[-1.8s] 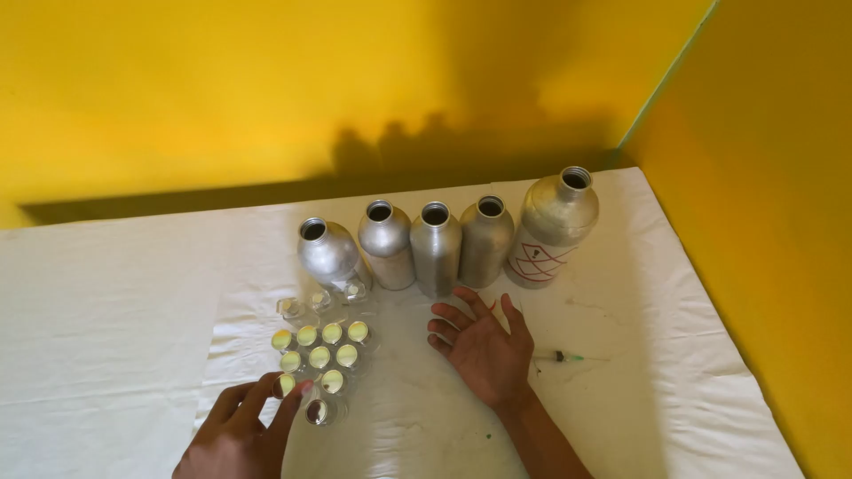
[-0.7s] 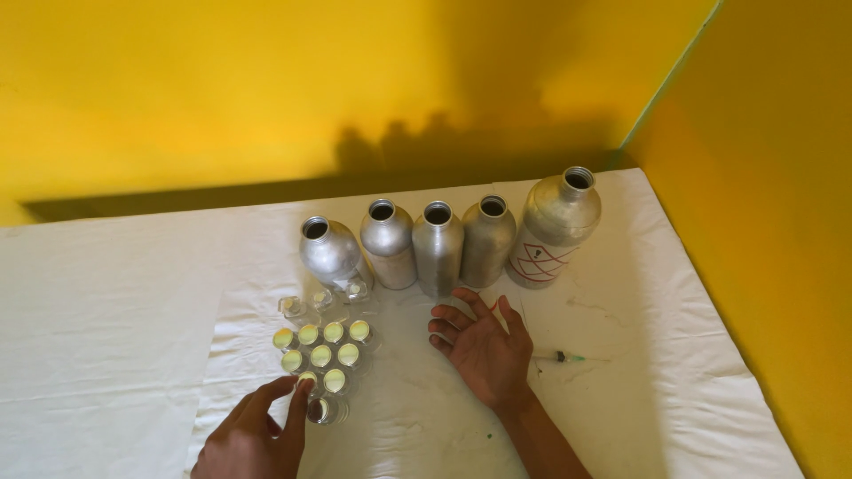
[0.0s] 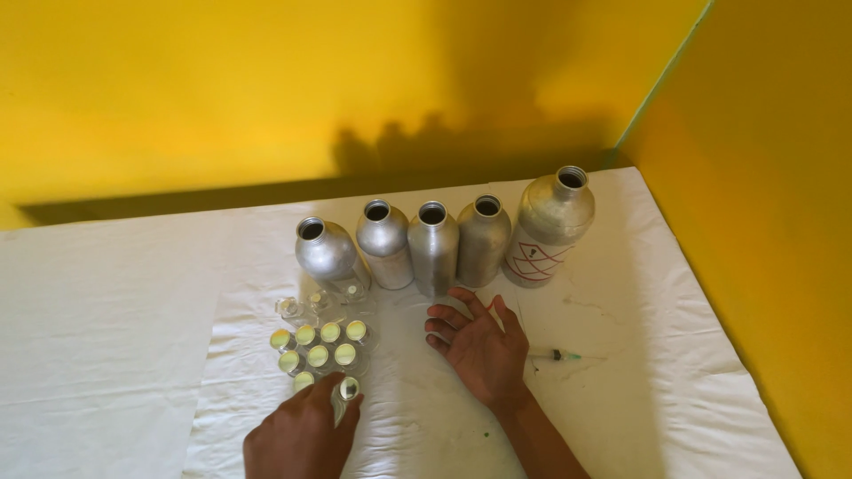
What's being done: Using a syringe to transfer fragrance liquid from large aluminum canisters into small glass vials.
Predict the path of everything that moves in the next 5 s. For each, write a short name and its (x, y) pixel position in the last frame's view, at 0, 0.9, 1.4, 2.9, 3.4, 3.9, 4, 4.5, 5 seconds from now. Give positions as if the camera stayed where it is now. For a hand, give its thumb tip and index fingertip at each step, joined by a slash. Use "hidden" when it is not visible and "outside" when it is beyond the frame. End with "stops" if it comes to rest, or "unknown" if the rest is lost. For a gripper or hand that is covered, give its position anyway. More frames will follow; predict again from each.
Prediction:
small clear glass vial: (349, 395) (447, 354) (438, 324) (450, 328) (425, 325) (420, 330) (425, 331) stops
gold vial cap: (349, 387) (441, 327) (437, 304) (460, 306) (489, 311) (467, 320) stops
left hand: (357, 401)/(333, 380) (426, 321)/(457, 318) (419, 296)/(450, 301) (425, 309)/(462, 295) (394, 313)/(436, 305) (397, 308)/(428, 317) (405, 307)/(432, 316) (412, 303)/(433, 316) (431, 307)/(441, 319)
right hand: (500, 298)/(454, 291) (560, 307)/(517, 294) (485, 343)/(479, 351) (446, 358)/(453, 313) (476, 324)/(493, 299) (459, 330)/(471, 311) (459, 329)/(472, 308) (460, 331)/(475, 334) (459, 333)/(472, 339)

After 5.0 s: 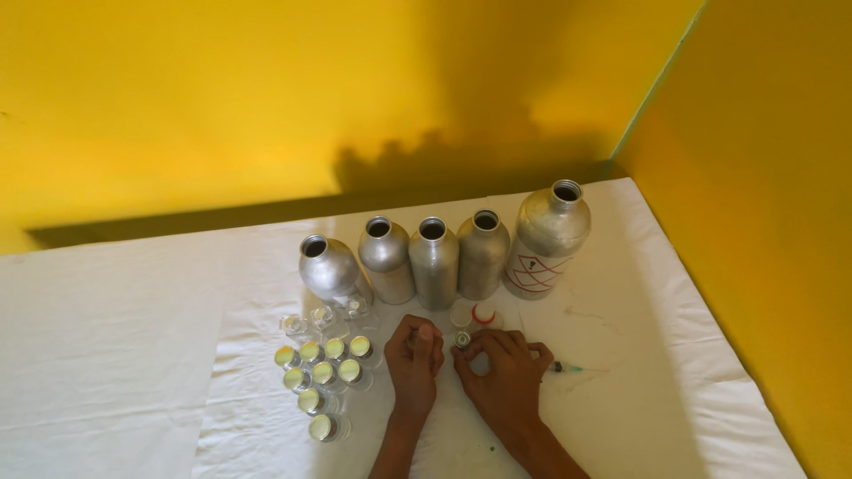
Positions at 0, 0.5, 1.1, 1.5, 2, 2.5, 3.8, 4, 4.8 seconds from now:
small clear glass vial: (421, 345) (419, 339) (416, 337) (409, 335) (414, 342) (412, 348) (411, 345) (414, 342) (417, 327)
plastic syringe with green needle hub: (558, 366) (558, 366) (558, 366) (558, 366) hidden hidden (460, 205) stops
left hand: (426, 327)/(437, 338) (445, 324)/(445, 331) (441, 327)/(443, 329) (434, 326)/(437, 328) (434, 326)/(432, 335) (430, 328)/(428, 337) (430, 325)/(427, 337) (434, 328)/(430, 333) (439, 322)/(420, 301)
right hand: (454, 353)/(468, 358) (454, 356)/(469, 360) (453, 357)/(466, 362) (448, 371)/(470, 369) (500, 385)/(493, 366) (497, 371)/(484, 352) (474, 201)/(457, 197) stops

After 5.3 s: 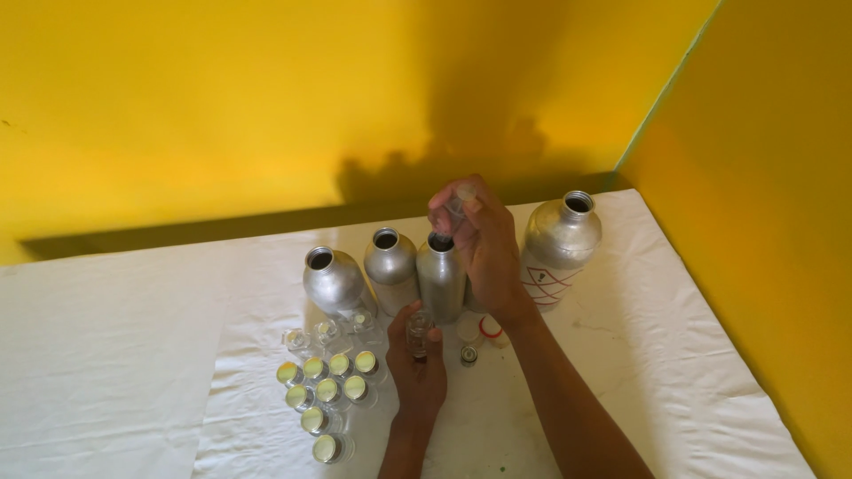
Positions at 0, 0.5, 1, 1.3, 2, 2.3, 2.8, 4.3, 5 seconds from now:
left hand: (436, 332)/(419, 306) (442, 334)/(431, 309) (445, 333)/(435, 311) (447, 333)/(437, 311) stops
right hand: (470, 199)/(439, 204) (474, 190)/(440, 187) (470, 185)/(437, 179) (469, 186)/(437, 169) (473, 185)/(438, 162) (474, 185)/(439, 160) (462, 187)/(430, 159) (470, 186)/(439, 172) (475, 184)/(446, 167)

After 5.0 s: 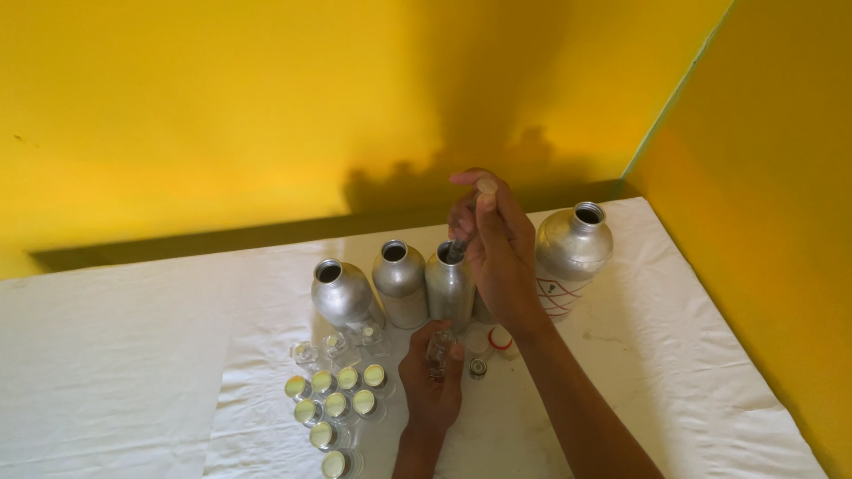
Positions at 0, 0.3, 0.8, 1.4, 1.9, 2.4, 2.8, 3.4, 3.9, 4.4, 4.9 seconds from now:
left hand: (460, 348)/(449, 325) (461, 346)/(449, 321) (479, 351)/(473, 356) (471, 342)/(464, 354) (474, 340)/(465, 352) stops
right hand: (486, 197)/(456, 179) (489, 192)/(459, 176) (492, 192)/(461, 174) (491, 194)/(459, 169) (492, 193)/(463, 167) (479, 201)/(448, 175) (486, 199)/(457, 171) (488, 202)/(457, 182) (480, 204)/(447, 200) (495, 200)/(464, 185) (497, 198)/(464, 185)

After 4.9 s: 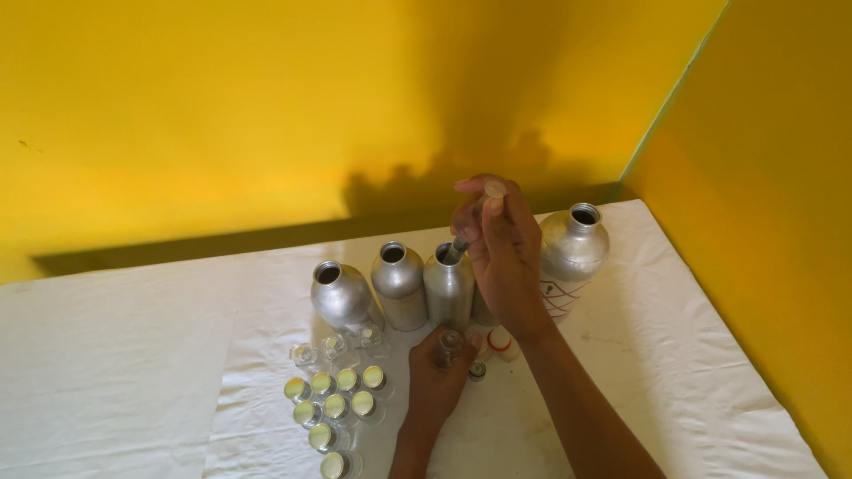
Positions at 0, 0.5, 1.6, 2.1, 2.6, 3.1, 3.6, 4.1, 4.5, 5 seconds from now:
plastic syringe with green needle hub: (475, 221) (475, 221) (474, 219) (456, 221) (445, 230) (469, 207) (485, 201) (501, 195) (504, 194) (508, 198)
right hand: (494, 200)/(461, 187) (489, 202)/(457, 189) (495, 200)/(464, 177) (437, 242)/(444, 164) (434, 241)/(433, 194) (451, 227)/(458, 189) (468, 216)/(481, 187) (479, 207)/(499, 180) (482, 208)/(502, 178) (485, 211)/(514, 186)

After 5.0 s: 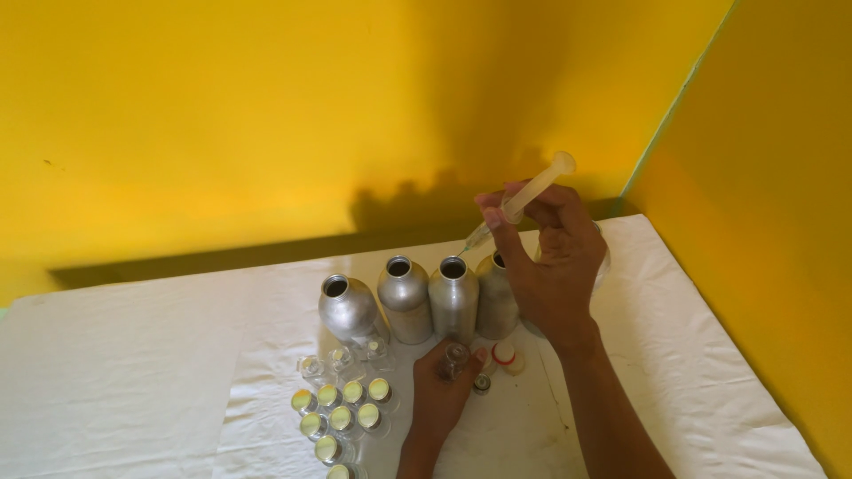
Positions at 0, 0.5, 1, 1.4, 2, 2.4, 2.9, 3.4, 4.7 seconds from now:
small clear glass vial: (455, 358) (459, 362) (452, 372) (456, 371) (460, 385) stops
plastic syringe with green needle hub: (511, 209) (599, 245) (586, 364) (579, 363) (570, 370) (568, 378) (537, 378) (534, 374) (530, 369)
left hand: (481, 357)/(471, 371) (484, 361)/(473, 371) (480, 361)/(467, 377) (466, 387)/(467, 357) (469, 401)/(459, 365) stops
right hand: (489, 221)/(517, 198) (585, 237)/(620, 238) (605, 369)/(615, 370) (599, 368)/(604, 370) (580, 369)/(592, 371) (579, 374)/(593, 378) (533, 376)/(560, 375) (523, 375)/(604, 355) (523, 370)/(578, 346)

